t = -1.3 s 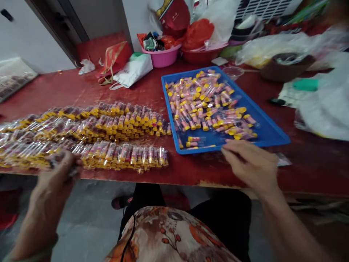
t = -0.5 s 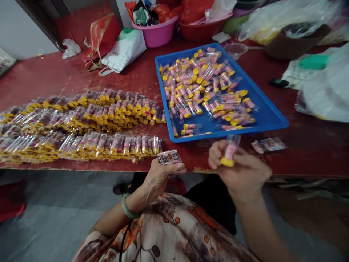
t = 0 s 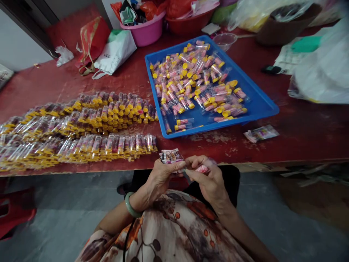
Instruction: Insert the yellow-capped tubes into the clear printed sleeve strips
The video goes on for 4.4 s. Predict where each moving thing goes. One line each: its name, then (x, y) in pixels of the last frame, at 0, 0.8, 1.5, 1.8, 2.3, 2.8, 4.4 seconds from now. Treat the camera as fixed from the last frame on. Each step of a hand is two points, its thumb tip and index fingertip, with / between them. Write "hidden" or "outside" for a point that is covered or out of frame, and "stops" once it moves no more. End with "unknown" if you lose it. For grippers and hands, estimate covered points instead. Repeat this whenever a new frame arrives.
bunch of clear printed sleeves: (171, 156) (166, 160) (165, 161) (164, 162) (164, 162) (166, 163) (169, 169)
yellow-capped pink tube: (203, 169) (200, 175) (191, 179) (189, 180) (186, 181) (181, 175) (183, 169)
left hand: (186, 163)/(180, 162) (179, 159)/(175, 160) (178, 161)/(174, 162) (173, 158)/(172, 160) (177, 166)/(174, 163) (178, 171)/(177, 168) (182, 177)/(184, 173)
right hand: (189, 170)/(194, 169) (198, 181)/(191, 167) (187, 182)/(189, 175) (186, 184)/(186, 177) (181, 182)/(186, 177) (194, 185)/(189, 178) (189, 182)/(188, 184)

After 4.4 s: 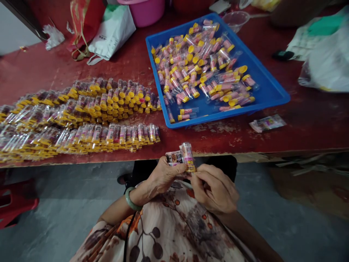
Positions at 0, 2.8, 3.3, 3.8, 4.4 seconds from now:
bunch of clear printed sleeves: (174, 158) (143, 155) (158, 144) (173, 146) (173, 144)
yellow-capped pink tube: hidden hidden (224, 119) (208, 154) (211, 163)
left hand: (189, 166)/(189, 162) (148, 148)/(151, 145) (168, 143)/(169, 144) (188, 152)/(182, 151) (189, 147)/(182, 147)
right hand: (195, 171)/(195, 172) (190, 95)/(187, 90) (224, 117)/(211, 118) (188, 155)/(193, 153) (209, 164)/(200, 153)

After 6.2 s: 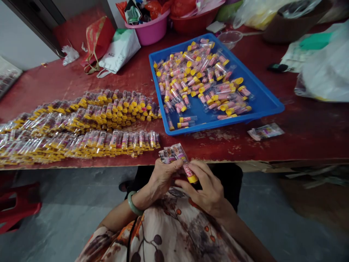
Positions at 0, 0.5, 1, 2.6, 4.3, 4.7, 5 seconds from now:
bunch of clear printed sleeves: (169, 155) (171, 158) (172, 161) (50, 147) (136, 159) (135, 165) (130, 166)
yellow-capped pink tube: (188, 170) (185, 162) (185, 162) hidden hidden hidden hidden
left hand: (184, 160)/(180, 159) (185, 165)/(184, 159) (188, 170)/(186, 164) (71, 148)/(58, 156) (147, 162)/(150, 160) (141, 165)/(144, 159) (135, 165)/(137, 159)
right hand: (183, 180)/(185, 169) (190, 176)/(191, 169) (193, 174)/(191, 171) (182, 175)/(180, 177) (153, 164)/(158, 158) unknown

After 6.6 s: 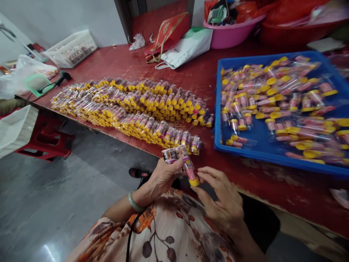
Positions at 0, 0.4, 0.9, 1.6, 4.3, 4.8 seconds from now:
bunch of clear printed sleeves: (172, 154) (181, 163) (184, 165) (184, 167) (173, 155) (177, 163)
yellow-capped pink tube: (190, 171) (198, 169) (199, 170) (200, 171) hidden hidden
left hand: (185, 161)/(185, 159) (197, 173)/(196, 169) (202, 176)/(199, 171) (202, 175)/(201, 172) (184, 161)/(186, 159) (195, 173)/(192, 161)
right hand: (197, 185)/(198, 175) (203, 182)/(205, 179) (207, 183)/(206, 181) (206, 184)/(205, 183) unknown

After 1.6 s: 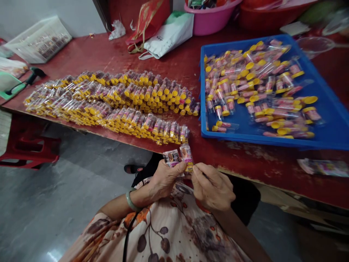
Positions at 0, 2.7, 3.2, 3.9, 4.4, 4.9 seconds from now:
bunch of clear printed sleeves: (172, 157) (160, 146) (166, 154) (170, 155) (172, 149) (175, 149)
yellow-capped pink tube: hidden hidden hidden (193, 178) (212, 172) (210, 171)
left hand: (189, 163)/(189, 159) (171, 151)/(174, 149) (182, 161)/(180, 150) (182, 160)/(179, 157) (185, 152)/(181, 150) (188, 151)/(184, 153)

